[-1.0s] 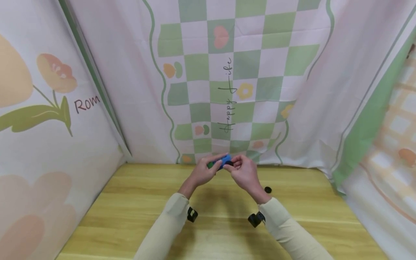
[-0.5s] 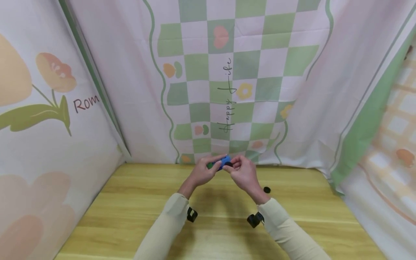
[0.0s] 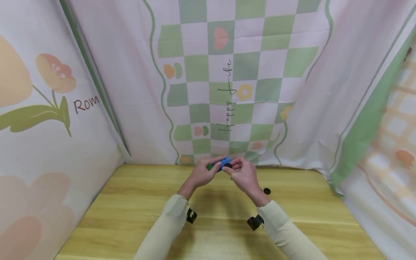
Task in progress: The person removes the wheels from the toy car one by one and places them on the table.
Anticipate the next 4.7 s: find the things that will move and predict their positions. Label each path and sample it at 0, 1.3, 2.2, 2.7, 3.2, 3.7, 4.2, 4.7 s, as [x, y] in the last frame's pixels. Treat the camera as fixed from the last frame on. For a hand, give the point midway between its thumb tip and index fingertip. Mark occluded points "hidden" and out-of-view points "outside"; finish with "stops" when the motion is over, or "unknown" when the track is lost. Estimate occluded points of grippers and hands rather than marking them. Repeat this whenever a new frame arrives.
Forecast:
black toy wheel: [228, 166] [228, 161] [227, 160] [226, 162] [228, 164] [229, 168] [244, 160] [267, 167]
right hand: [235, 167] [235, 160] [234, 161] [235, 162] [236, 165] [235, 170] [253, 160] [276, 167]

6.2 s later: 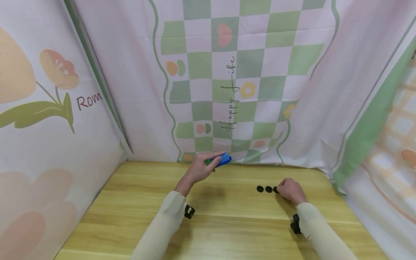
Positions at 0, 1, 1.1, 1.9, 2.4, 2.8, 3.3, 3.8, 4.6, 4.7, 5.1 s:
black toy wheel: hidden hidden hidden [231, 172] [234, 168] [233, 162] [234, 157] stops
left hand: [232, 155] [233, 155] [233, 156] [231, 155] [234, 163] [233, 159] [230, 153] [228, 148] [231, 155] stops
right hand: [290, 191] [277, 170] [269, 166] [238, 161] stops

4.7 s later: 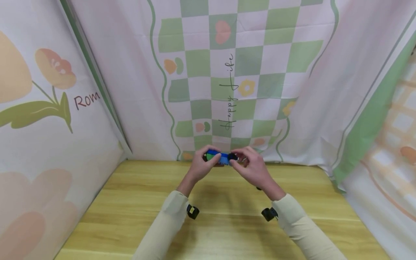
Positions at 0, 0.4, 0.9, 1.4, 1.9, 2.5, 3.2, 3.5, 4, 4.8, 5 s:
black toy wheel: [232, 157] [232, 157] [232, 158] [232, 158] [234, 159] [234, 158] [233, 160] [233, 157] [248, 158] [285, 186] [285, 188]
right hand: [239, 157] [239, 157] [238, 159] [238, 160] [238, 162] [238, 161] [237, 162] [238, 159] [256, 158] [294, 186] [294, 188]

